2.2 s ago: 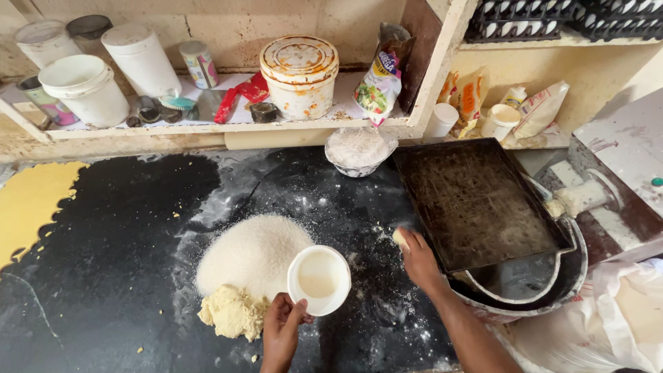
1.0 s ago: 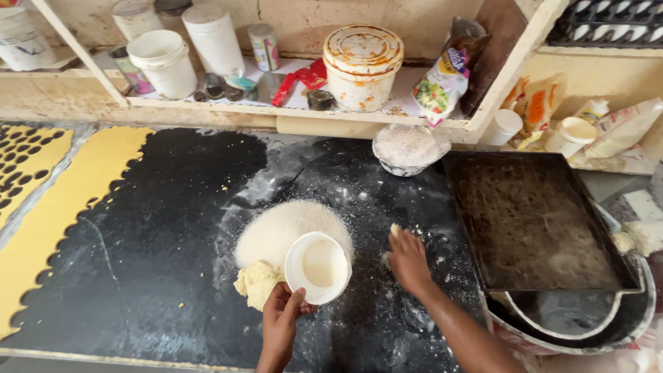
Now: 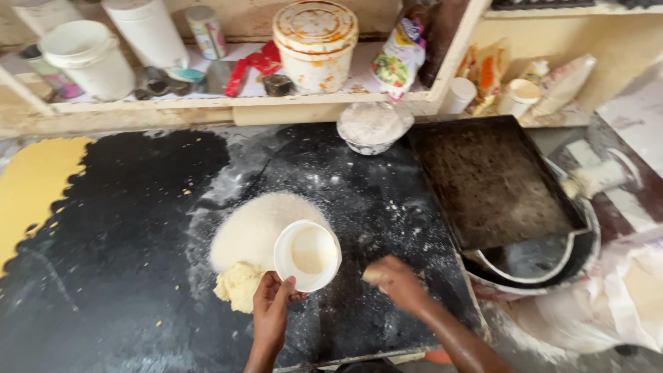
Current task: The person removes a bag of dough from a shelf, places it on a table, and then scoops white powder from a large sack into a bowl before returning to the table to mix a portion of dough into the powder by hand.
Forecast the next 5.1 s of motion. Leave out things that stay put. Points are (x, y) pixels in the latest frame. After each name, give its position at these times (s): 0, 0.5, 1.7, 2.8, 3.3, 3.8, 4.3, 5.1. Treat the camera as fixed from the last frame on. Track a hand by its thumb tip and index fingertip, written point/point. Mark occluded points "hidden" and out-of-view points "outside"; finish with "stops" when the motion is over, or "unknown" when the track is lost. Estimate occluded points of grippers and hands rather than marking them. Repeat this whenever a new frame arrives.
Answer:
small white plastic bowl: (308, 255) (319, 252) (324, 259) (315, 254) (331, 256) (329, 252) (325, 252) (316, 254)
small ball of dough: (373, 276) (390, 281) (416, 244) hidden (416, 272) (418, 261) (415, 265) (411, 270)
left hand: (289, 278)/(289, 281) (300, 272)/(299, 276) (303, 279)/(302, 281) (300, 279)/(299, 282) (312, 278)/(312, 280) (312, 274)/(312, 276) (307, 274)/(307, 277) (299, 275)/(297, 280)
right hand: (372, 282)/(366, 271) (384, 283)/(392, 261) (409, 265)/(410, 248) (394, 235)/(396, 219) (416, 277)/(412, 259) (419, 252)/(425, 237) (397, 268)/(406, 248) (406, 275)/(404, 257)

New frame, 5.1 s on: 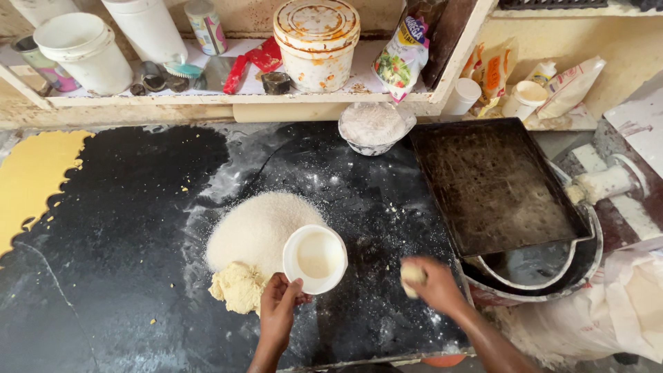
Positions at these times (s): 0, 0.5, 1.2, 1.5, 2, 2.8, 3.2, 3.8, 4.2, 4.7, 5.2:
small white plastic bowl: (315, 259) (314, 262) (311, 253) (316, 255) (320, 256) (317, 261) (249, 265) (220, 295) (275, 269) (278, 269) (280, 274)
small ball of dough: (411, 277) (395, 277) (375, 277) (371, 295) (401, 263) (392, 299) (381, 272) (370, 260) (370, 260) (371, 276) (371, 292)
left hand: (297, 280)/(295, 284) (297, 285)/(294, 290) (295, 275)/(293, 279) (297, 274)/(297, 279) (301, 274)/(299, 278) (297, 284)/(296, 286) (235, 295)/(236, 297) (211, 326)/(213, 328) (258, 296)/(258, 300) stops
right hand: (406, 282)/(405, 263) (369, 221)/(378, 206) (373, 281)/(375, 260) (366, 302)/(365, 281) (406, 247)/(409, 232) (388, 308)/(387, 281) (377, 280)/(371, 259) (310, 225)/(310, 220) (383, 239)/(379, 233) (366, 270)/(365, 250) (374, 290)/(371, 284)

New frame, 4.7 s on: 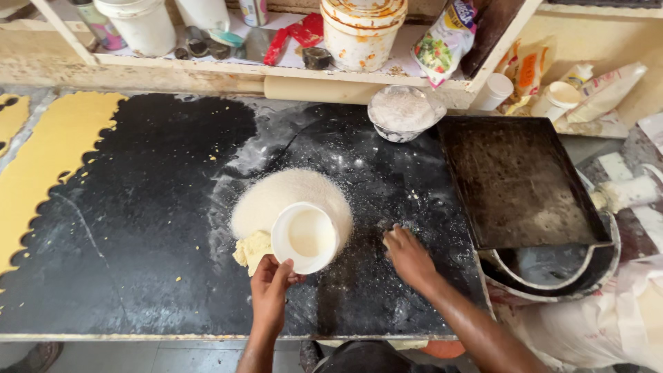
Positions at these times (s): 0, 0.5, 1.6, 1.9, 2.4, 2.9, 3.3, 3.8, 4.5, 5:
small white plastic bowl: (305, 237) (306, 242) (326, 235) (329, 234) (336, 230) (336, 229) (333, 230) (332, 231) (324, 229) (326, 229)
small ball of dough: (391, 256) (389, 272) (380, 264) (431, 248) (425, 260) (419, 271) (414, 280) (403, 247) (391, 278) (427, 282)
left hand: (287, 261)/(287, 265) (288, 262)/(288, 264) (303, 253)/(302, 256) (309, 250)/(305, 254) (317, 246)/(314, 250) (317, 247)/(315, 249) (314, 248)/(310, 251) (312, 250)/(311, 254) (305, 247)/(302, 251) (306, 247)/(304, 251)
right hand: (385, 253)/(385, 233) (391, 271)/(387, 266) (373, 278)/(373, 262) (429, 252)/(432, 237) (374, 259)/(386, 236) (381, 282)/(380, 262) (409, 289)/(404, 276) (394, 230)/(399, 217) (383, 284)/(388, 266) (418, 285)/(419, 276)

